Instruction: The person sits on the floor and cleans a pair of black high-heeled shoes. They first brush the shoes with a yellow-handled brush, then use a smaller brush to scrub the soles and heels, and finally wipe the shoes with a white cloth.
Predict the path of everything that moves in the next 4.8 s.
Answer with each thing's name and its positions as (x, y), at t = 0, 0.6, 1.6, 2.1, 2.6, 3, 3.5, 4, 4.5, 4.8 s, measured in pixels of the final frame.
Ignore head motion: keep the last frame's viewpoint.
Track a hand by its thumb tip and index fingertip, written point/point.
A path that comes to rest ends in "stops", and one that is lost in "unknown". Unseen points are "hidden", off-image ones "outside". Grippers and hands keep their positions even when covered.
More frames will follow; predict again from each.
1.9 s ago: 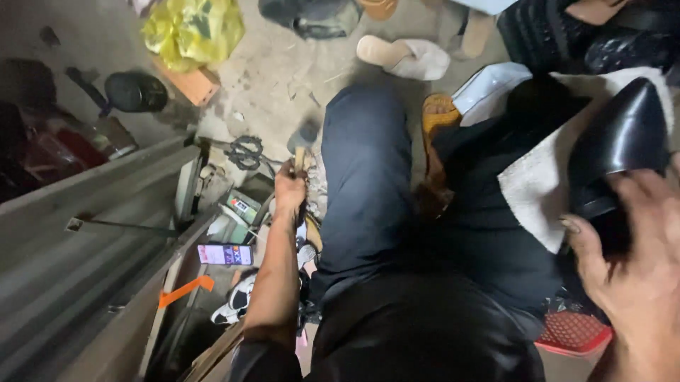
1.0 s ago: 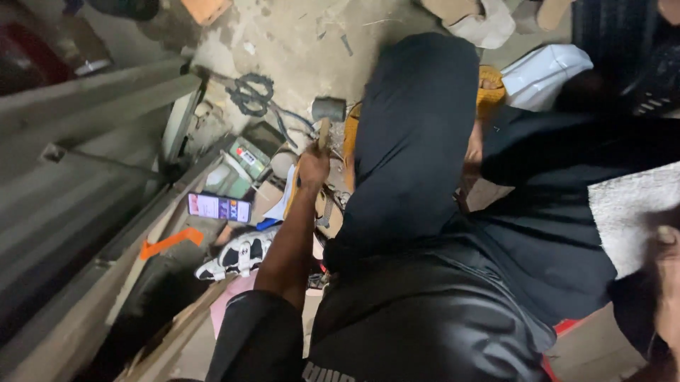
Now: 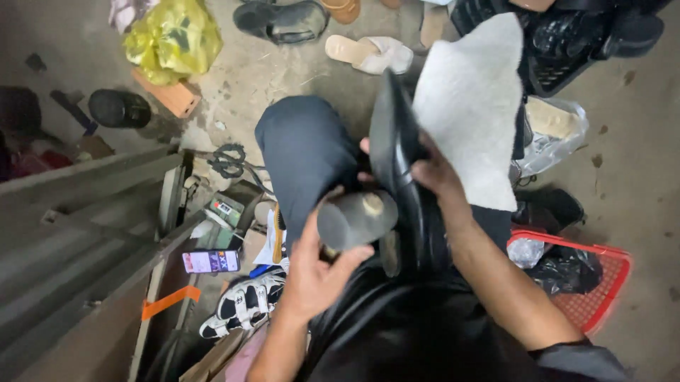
rubber mallet with wooden handle: (354, 224) (349, 192) (329, 165) (304, 105) (312, 178) (321, 187) (345, 184) (368, 219) (325, 137) (324, 134)
black pointed heeled shoe: (406, 175) (395, 153) (386, 173) (397, 117) (392, 166) (401, 135) (397, 150) (391, 132) (379, 143) (366, 141)
left hand: (368, 250)/(338, 198) (362, 196)/(331, 158) (332, 144)/(333, 170) (309, 115)/(317, 153) (308, 190)/(326, 209) (322, 200)/(326, 226) (362, 205)/(341, 176) (392, 214)/(369, 190) (352, 156)/(327, 191) (354, 141)/(341, 171)
right hand: (416, 167)/(391, 134) (385, 139)/(387, 107) (376, 182)/(373, 141) (392, 180)/(380, 126) (391, 192)/(398, 184) (420, 182)/(404, 166) (388, 145)/(377, 156) (412, 136)/(387, 139) (388, 157)/(374, 167) (382, 157)/(372, 171)

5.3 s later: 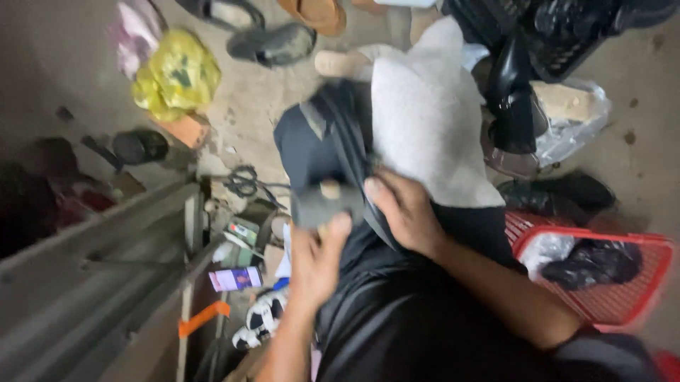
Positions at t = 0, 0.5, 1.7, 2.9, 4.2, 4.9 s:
rubber mallet with wooden handle: (326, 210) (330, 202) (316, 212) (287, 144) (343, 186) (327, 219)
black pointed heeled shoe: (354, 159) (357, 164) (360, 188) (366, 169) (404, 157) (373, 155)
left hand: (344, 206)/(343, 218) (361, 193)/(344, 200) (340, 210)/(326, 197) (302, 149)/(318, 178) (355, 192)/(356, 218) (332, 218)/(335, 257)
right hand: (374, 174)/(365, 189) (374, 174)/(369, 199) (375, 236)/(375, 210) (332, 112)/(339, 114) (411, 155)/(386, 160) (378, 213)/(385, 215)

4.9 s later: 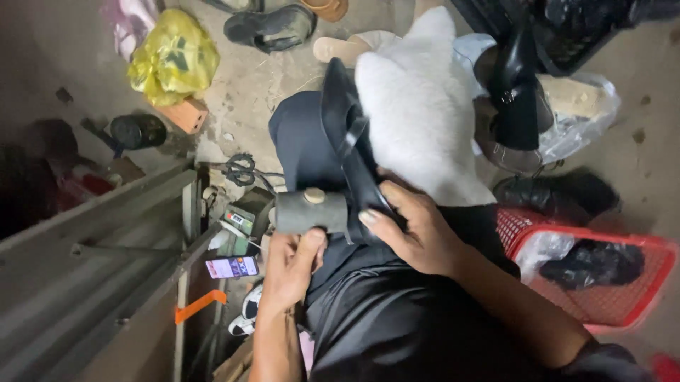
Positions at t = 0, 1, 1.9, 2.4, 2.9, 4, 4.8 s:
rubber mallet with wooden handle: (311, 218) (335, 209) (335, 160) (338, 124) (352, 180) (366, 114) (391, 176)
black pointed heeled shoe: (356, 154) (385, 181) (396, 190) (398, 190) (412, 194) (458, 149) (479, 120)
left hand: (316, 217)/(319, 256) (360, 214)/(337, 188) (358, 179)/(344, 155) (354, 143)/(342, 122) (367, 181)/(351, 151) (392, 140)/(345, 127) (401, 209)/(379, 163)
right hand: (359, 214)/(369, 216) (383, 183)/(370, 151) (405, 219)/(394, 176) (403, 225)/(394, 188) (418, 222)/(400, 183) (488, 171)/(480, 144) (493, 152)/(477, 123)

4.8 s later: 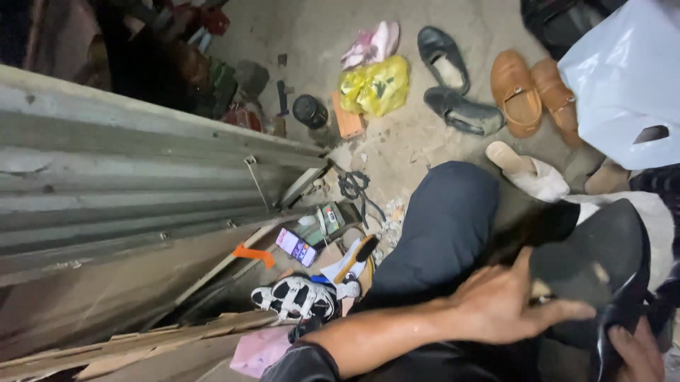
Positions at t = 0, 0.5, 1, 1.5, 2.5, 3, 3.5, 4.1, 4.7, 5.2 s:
rubber mallet with wooden handle: (568, 276) (578, 243) (556, 277) (553, 257) (546, 255) (546, 233) (533, 278) (584, 276) (581, 260) (531, 240)
black pointed heeled shoe: (616, 292) (601, 299) (581, 297) (593, 286) (606, 287) (617, 264) (615, 259) (626, 266) (629, 271) (619, 313)
left hand: (592, 302)/(542, 260) (592, 297)/(557, 231) (583, 308)/(528, 261) (582, 301)/(543, 252) (569, 292)/(542, 248) (525, 279)/(519, 272) (524, 301)/(506, 307) (556, 291)/(559, 277) (557, 276)/(558, 275) (514, 268)/(498, 280)
right hand: (616, 327)/(610, 293) (611, 331)/(606, 298) (594, 328)/(600, 310) (613, 298)/(604, 276) (556, 362)/(659, 330) (576, 314)/(662, 296) (571, 309)/(654, 295) (581, 312)/(662, 298) (581, 312)/(664, 300) (584, 370)/(669, 357)

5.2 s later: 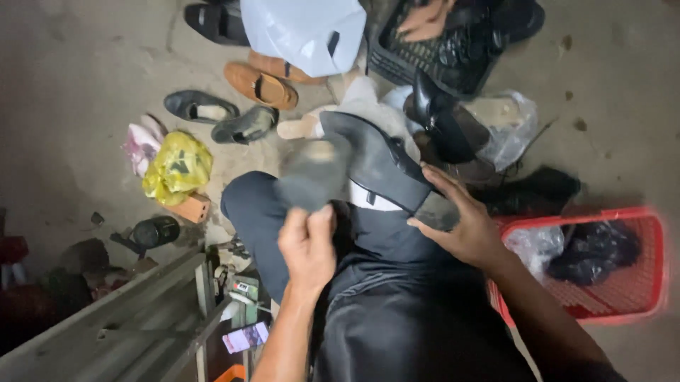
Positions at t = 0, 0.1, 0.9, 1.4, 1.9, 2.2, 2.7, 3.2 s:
rubber mallet with wooden handle: (313, 179) (286, 190) (282, 163) (298, 134) (235, 142) (224, 223) (309, 251) (309, 252)
black pointed heeled shoe: (388, 170) (389, 166) (386, 163) (379, 156) (400, 136) (410, 127) (418, 164) (483, 179)
left hand: (321, 207)/(324, 223) (322, 203)/(317, 229) (307, 181)/(316, 204) (302, 163)/(313, 178) (244, 168)/(246, 166) (232, 234)/(242, 236) (320, 267)/(306, 258) (312, 278)/(297, 287)
right hand: (413, 221)/(425, 167) (414, 220)/(425, 166) (414, 217)/(426, 163) (407, 220)/(418, 149) (421, 208)/(447, 157) (420, 201)/(447, 160) (414, 203)/(434, 176) (475, 198)/(509, 189)

